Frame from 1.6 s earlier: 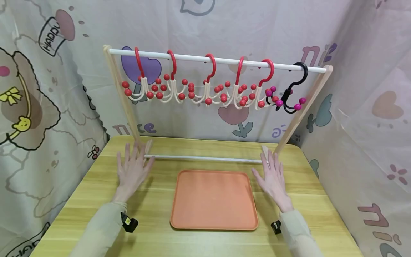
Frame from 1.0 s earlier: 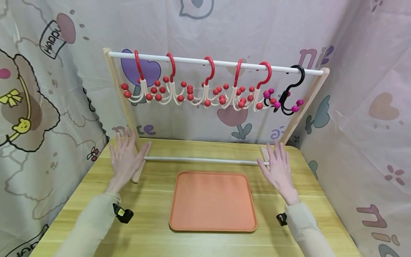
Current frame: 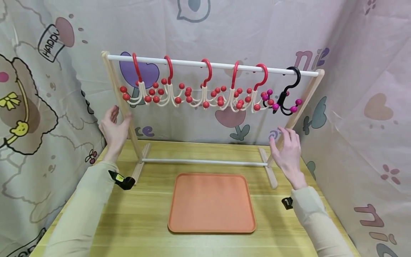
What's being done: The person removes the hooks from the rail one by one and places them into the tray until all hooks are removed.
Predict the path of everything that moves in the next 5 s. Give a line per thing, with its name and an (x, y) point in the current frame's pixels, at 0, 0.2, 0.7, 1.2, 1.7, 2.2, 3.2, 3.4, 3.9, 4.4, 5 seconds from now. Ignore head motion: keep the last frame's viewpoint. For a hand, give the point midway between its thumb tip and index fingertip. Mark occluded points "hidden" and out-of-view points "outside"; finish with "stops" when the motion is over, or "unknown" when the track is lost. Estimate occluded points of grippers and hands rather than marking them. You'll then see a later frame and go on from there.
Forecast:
black multi-prong hook with magenta balls: (283, 97) (283, 97) (283, 97) (283, 97) (282, 97) (282, 97) (285, 92) (287, 90) (293, 85) (295, 96) (275, 127)
left hand: (117, 109) (116, 105) (114, 99) stops
right hand: (274, 133) (281, 127) (296, 97) (296, 82) (294, 80) (293, 82) (299, 77) (300, 75) (308, 72) (315, 84) (291, 119)

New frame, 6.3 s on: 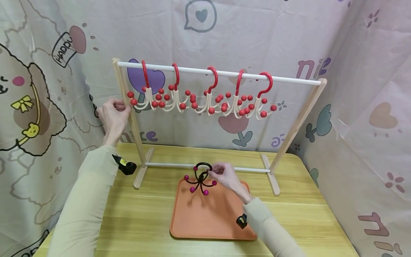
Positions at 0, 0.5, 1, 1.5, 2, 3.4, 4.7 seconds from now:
black multi-prong hook with magenta balls: (202, 178) (194, 184) stops
right hand: (205, 174) (195, 180) (194, 181) (195, 181) (195, 181) (242, 122) (264, 88)

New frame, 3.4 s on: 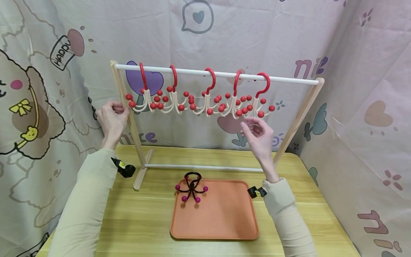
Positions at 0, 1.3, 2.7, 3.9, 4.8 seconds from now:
red and cream multi-prong hook: (256, 102) (257, 102) (264, 97) (269, 132) (225, 181)
right hand: (241, 122) (262, 88) (272, 84) (277, 127) (230, 176)

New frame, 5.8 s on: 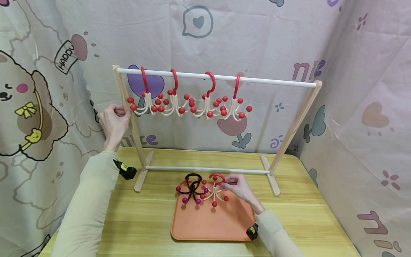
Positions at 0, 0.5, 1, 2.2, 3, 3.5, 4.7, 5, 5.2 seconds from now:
red and cream multi-prong hook: (234, 103) (234, 103) (234, 103) (234, 103) (235, 102) (236, 101) (252, 98) (256, 105) (258, 112)
right hand: (217, 186) (217, 186) (218, 183) (234, 91) (232, 90) (233, 87) (255, 89) (262, 97) (264, 105)

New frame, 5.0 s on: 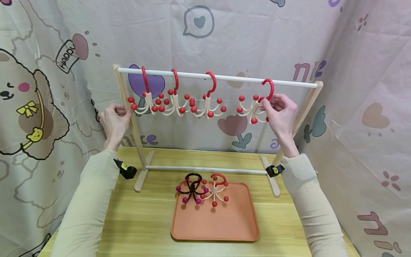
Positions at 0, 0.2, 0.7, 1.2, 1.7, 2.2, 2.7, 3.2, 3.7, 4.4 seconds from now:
red and cream multi-prong hook: (256, 105) (259, 113) (254, 135) (248, 163) (245, 180) (240, 187) stops
right hand: (262, 97) (265, 105) (262, 129) (254, 157) (250, 176) (245, 183) (242, 186) stops

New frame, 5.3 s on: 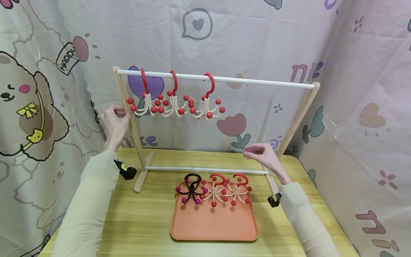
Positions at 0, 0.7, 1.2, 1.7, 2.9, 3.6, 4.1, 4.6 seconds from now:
red and cream multi-prong hook: (207, 102) (207, 102) (207, 102) (207, 103) (210, 98) (213, 97) (218, 128) (208, 168)
right hand: (241, 153) (225, 104) (209, 92) (207, 90) (212, 86) (218, 88) (224, 122) (213, 168)

